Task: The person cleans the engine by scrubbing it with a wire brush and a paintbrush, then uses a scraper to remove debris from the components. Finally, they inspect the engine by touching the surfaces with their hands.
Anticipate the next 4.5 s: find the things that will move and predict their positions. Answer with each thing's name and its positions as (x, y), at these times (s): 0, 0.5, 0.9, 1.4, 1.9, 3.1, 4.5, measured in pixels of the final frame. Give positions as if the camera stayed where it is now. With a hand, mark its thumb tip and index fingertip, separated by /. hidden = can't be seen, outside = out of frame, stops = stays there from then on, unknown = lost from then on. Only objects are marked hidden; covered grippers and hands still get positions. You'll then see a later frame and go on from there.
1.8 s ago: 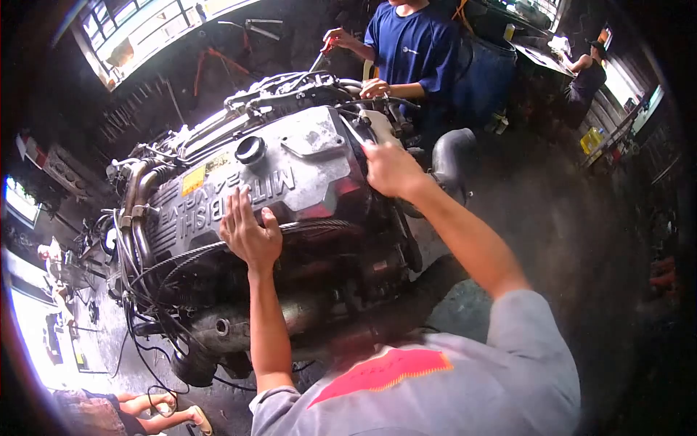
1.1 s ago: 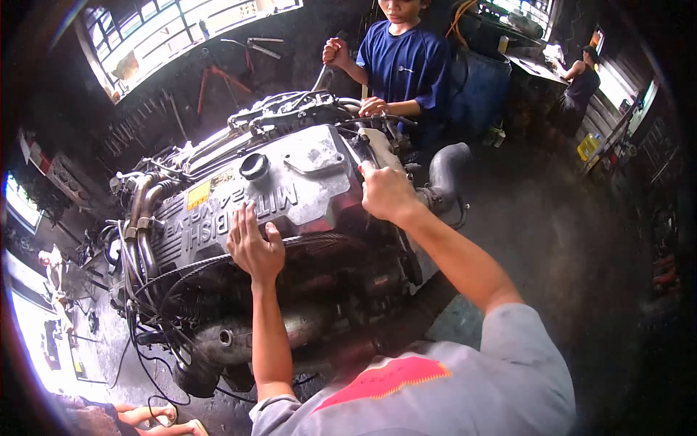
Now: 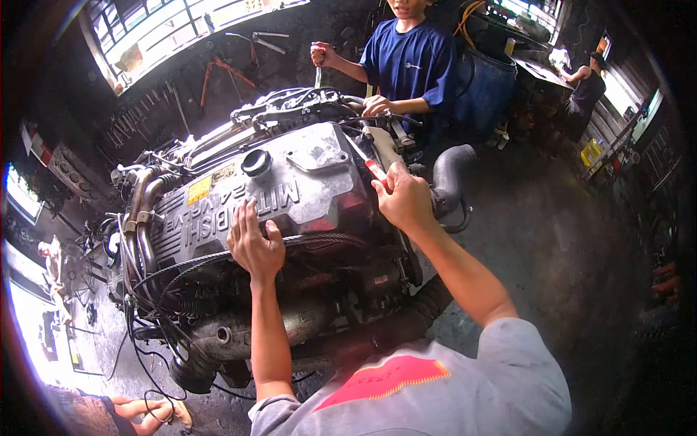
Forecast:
left hand: (267, 221)/(251, 199) (267, 221)/(251, 199) (267, 221)/(251, 200) (267, 221)/(252, 200) (268, 221)/(253, 200) (266, 271)/(232, 242) (224, 318)/(201, 340)
right hand: (376, 180)/(392, 181) (376, 182)/(388, 179) (380, 193)/(396, 190) (438, 218)/(439, 209) (450, 258)/(453, 261) (479, 247)/(485, 255) (404, 203)/(389, 179)

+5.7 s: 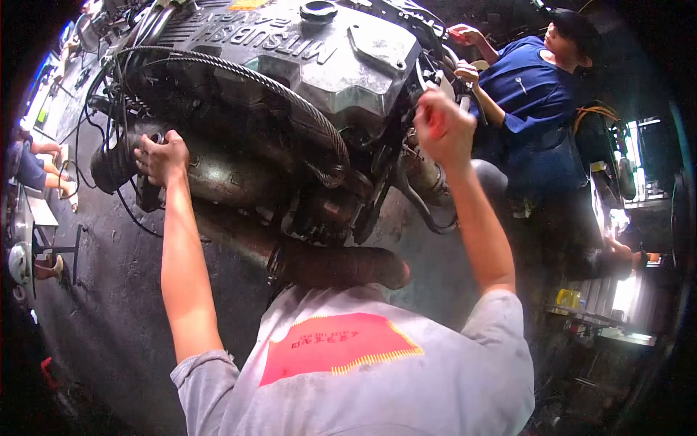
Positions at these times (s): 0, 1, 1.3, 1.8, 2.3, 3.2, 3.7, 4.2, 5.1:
red-handled wire brush: (423, 87) (422, 82) (432, 61) (431, 84) (421, 89) (424, 86) (499, 161) (451, 174) (446, 109)
left hand: (167, 130)/(141, 133) (164, 133)/(140, 132) (165, 132)/(141, 132) (170, 133)/(141, 133) (179, 138)/(154, 127) stops
right hand: (425, 102)/(426, 96) (419, 101)/(422, 109) (434, 71)/(442, 83) (437, 103)/(436, 100) (414, 106)/(422, 102) (429, 111)/(433, 113) (506, 201)/(504, 185) (447, 205)/(453, 191) (458, 144)/(458, 131)

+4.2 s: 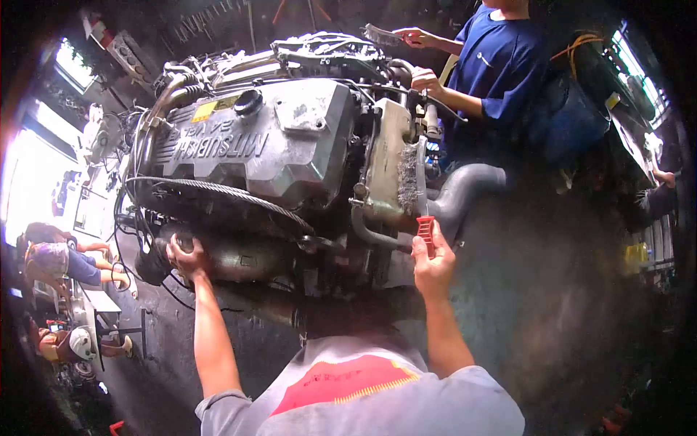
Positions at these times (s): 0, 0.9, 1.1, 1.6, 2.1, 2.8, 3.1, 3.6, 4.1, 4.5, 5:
red-handled wire brush: (421, 199) (370, 148) (355, 121) (350, 119) (356, 108) (349, 119) (351, 122) (355, 126) (350, 136) (352, 136) (349, 120)
right hand: (420, 235)/(428, 217) (387, 179)/(387, 164) (355, 151)/(361, 145) (339, 158)/(346, 157) (350, 148)/(355, 144) (343, 158)/(350, 136) (347, 164)/(354, 148) (352, 160)/(360, 142) (348, 171)/(359, 150) (348, 165)/(354, 162) (351, 153)/(357, 143)

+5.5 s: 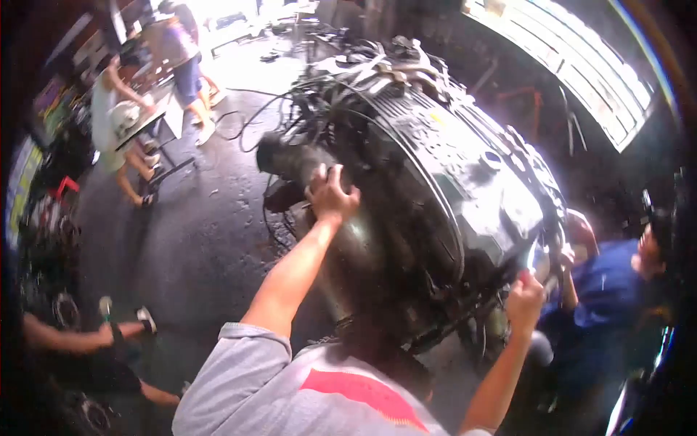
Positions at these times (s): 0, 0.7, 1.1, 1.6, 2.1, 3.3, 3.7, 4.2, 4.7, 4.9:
red-handled wire brush: (530, 262) (536, 253) (538, 247) (528, 263) (535, 244) (545, 353) (517, 357) stops
right hand: (527, 273)/(526, 272) (526, 267)/(529, 268) (528, 265)/(528, 263) (523, 274)/(531, 264) (525, 262)/(528, 262) (532, 374)/(543, 364) (498, 374)/(510, 369) stops

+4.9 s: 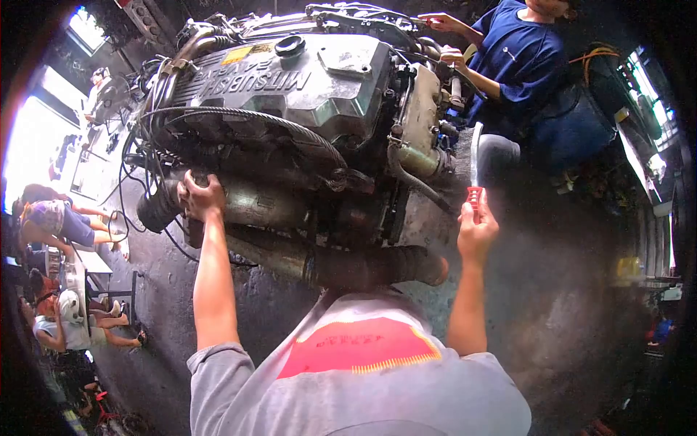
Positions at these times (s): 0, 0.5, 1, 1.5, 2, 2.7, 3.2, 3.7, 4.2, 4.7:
red-handled wire brush: (474, 172) (461, 115) (391, 80) (395, 68) (397, 81) (392, 81) (395, 66) (397, 80) (394, 64) (498, 109)
right hand: (467, 202)/(479, 187) (470, 150)/(473, 130) (391, 102)/(400, 94) (398, 88)/(406, 85) (399, 102)/(402, 95) (392, 106)/(397, 104) (393, 98)/(398, 95) (405, 98)/(411, 99) (403, 85)/(407, 82) (502, 144)/(498, 130)

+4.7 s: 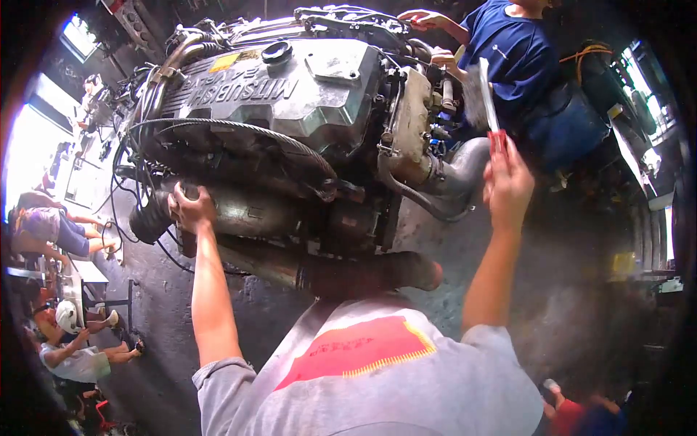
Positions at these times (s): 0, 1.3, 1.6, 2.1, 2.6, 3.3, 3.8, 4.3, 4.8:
red-handled wire brush: (490, 114) (369, 149) (360, 153) (359, 160) (365, 129) (372, 221) (457, 169) (426, 169) (401, 194)
left hand: (198, 184)/(176, 179) (203, 186)/(178, 180) (208, 188)/(181, 182) (207, 188)/(182, 181) (208, 187)/(182, 180) (209, 216)/(178, 221) (282, 340)/(274, 341) (271, 354)/(268, 351) (206, 291)/(204, 288)
right hand: (494, 150)/(490, 136) (370, 187)/(384, 161) (354, 174)/(371, 151) (352, 196)/(366, 171) (350, 182)/(369, 150) (391, 275)/(407, 237) (455, 220)/(466, 193) (420, 220)/(435, 192) (379, 237)/(407, 214)

